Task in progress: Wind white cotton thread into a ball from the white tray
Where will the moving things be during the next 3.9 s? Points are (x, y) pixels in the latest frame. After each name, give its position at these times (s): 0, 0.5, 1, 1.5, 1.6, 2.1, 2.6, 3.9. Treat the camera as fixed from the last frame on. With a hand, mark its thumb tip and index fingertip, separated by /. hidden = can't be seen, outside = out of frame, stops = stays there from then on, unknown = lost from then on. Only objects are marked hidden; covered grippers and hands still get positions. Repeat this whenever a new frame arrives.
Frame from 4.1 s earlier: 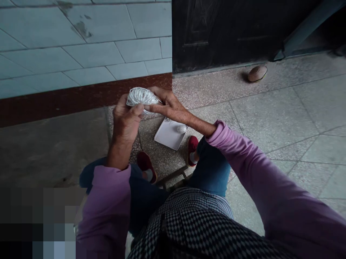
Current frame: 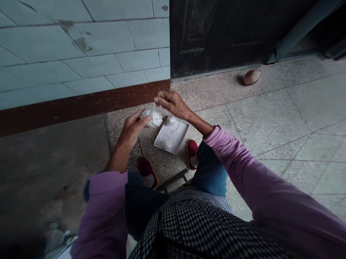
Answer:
large white thread ball: (152, 117) (138, 110) (154, 121) (143, 114) (139, 111) (147, 117) (139, 112) (143, 115)
left hand: (153, 117)/(151, 113) (139, 111)/(129, 109) (158, 128)/(145, 117) (146, 117)/(141, 108) (143, 114)/(137, 109) (155, 123)/(146, 114) (141, 116)/(134, 108) (151, 119)/(140, 110)
right hand: (146, 97)/(158, 107) (147, 119)/(152, 124) (142, 104)/(159, 110) (144, 105)/(154, 111) (145, 111)/(154, 116) (141, 111)/(156, 116) (140, 108)/(154, 116) (140, 114)/(153, 118)

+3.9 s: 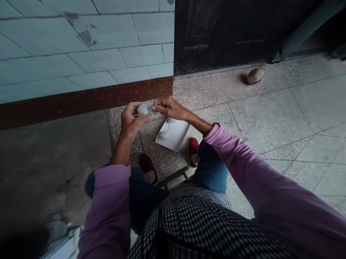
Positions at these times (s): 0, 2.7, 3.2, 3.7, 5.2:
large white thread ball: (146, 110) (53, 108) (137, 94) (137, 96) (151, 108)
left hand: (154, 114)/(143, 106) (54, 110)/(48, 109) (135, 94)/(129, 93) (140, 94)/(127, 93) (156, 109)/(150, 102)
right hand: (144, 109)/(156, 114) (201, 84)/(201, 91) (134, 90)/(141, 97) (145, 109)/(149, 115) (147, 95)/(163, 98)

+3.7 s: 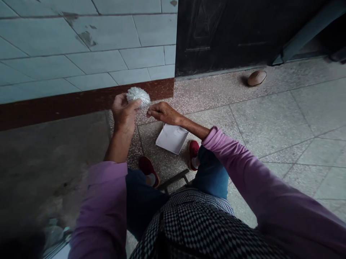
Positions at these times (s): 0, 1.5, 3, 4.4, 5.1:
large white thread ball: (138, 99) (152, 111) (161, 111) (155, 111) (154, 112)
left hand: (141, 97)/(127, 95) (157, 113)/(151, 105) (164, 111)/(161, 108) (163, 116)/(156, 110) (161, 118)/(157, 110)
right hand: (146, 112)/(150, 118) (148, 98)/(164, 101) (148, 90)/(170, 98) (137, 112)/(154, 108) (151, 93)/(161, 97)

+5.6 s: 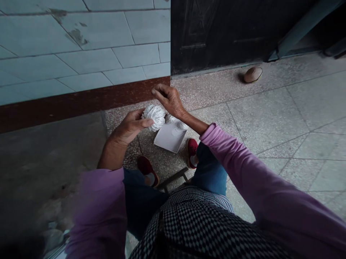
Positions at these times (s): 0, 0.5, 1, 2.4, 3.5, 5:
large white thread ball: (154, 117) (134, 101) (146, 110) (158, 120) (149, 112) (156, 115)
left hand: (155, 121)/(156, 117) (140, 102)/(131, 98) (152, 109)/(145, 106) (160, 117)/(154, 117) (152, 114)/(149, 109) (159, 122)/(158, 108)
right hand: (145, 89)/(155, 97) (135, 105)/(148, 113) (142, 97)/(156, 106) (141, 91)/(166, 102) (143, 105)/(162, 108) (146, 87)/(163, 104)

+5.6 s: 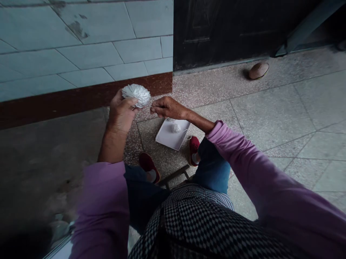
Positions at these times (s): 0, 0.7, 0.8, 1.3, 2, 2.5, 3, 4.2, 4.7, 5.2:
large white thread ball: (136, 96) (156, 112) (151, 106) (134, 94) (148, 104) (140, 97) (158, 108) (31, 87) (149, 139) (148, 137)
left hand: (141, 99)/(131, 92) (156, 116)/(155, 103) (151, 110)/(149, 99) (138, 97)/(125, 90) (149, 108)/(146, 94) (145, 98)/(131, 91) (159, 107)/(157, 100) (41, 107)/(83, 72) (156, 140)/(155, 132) (155, 139)/(154, 134)
right hand: (149, 110)/(157, 115) (145, 87)/(165, 99) (145, 88)/(162, 101) (147, 121)/(157, 123) (147, 93)/(160, 99) (143, 115)/(155, 119) (148, 88)/(165, 95) (172, 93)/(181, 97) (189, 71)/(197, 82) unknown

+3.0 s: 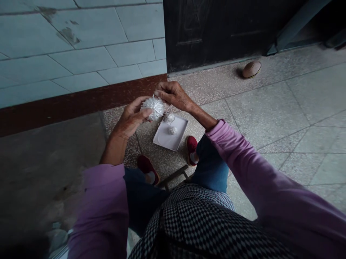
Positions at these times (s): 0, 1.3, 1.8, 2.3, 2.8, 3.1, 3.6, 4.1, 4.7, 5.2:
large white thread ball: (152, 109) (19, 94) (145, 141) (144, 139) (136, 112) (137, 105) (131, 107) (151, 116) (137, 109) (151, 115)
left hand: (153, 109)/(152, 102) (29, 113)/(74, 77) (152, 142)/(151, 134) (151, 141)/(151, 136) (136, 111)/(136, 107) (131, 100)/(135, 99) (135, 102)/(127, 100) (150, 115)/(149, 112) (143, 109)/(130, 103) (148, 111)/(149, 111)
right hand: (141, 90)/(159, 97) (166, 95)/(176, 98) (182, 72)/(190, 83) unknown

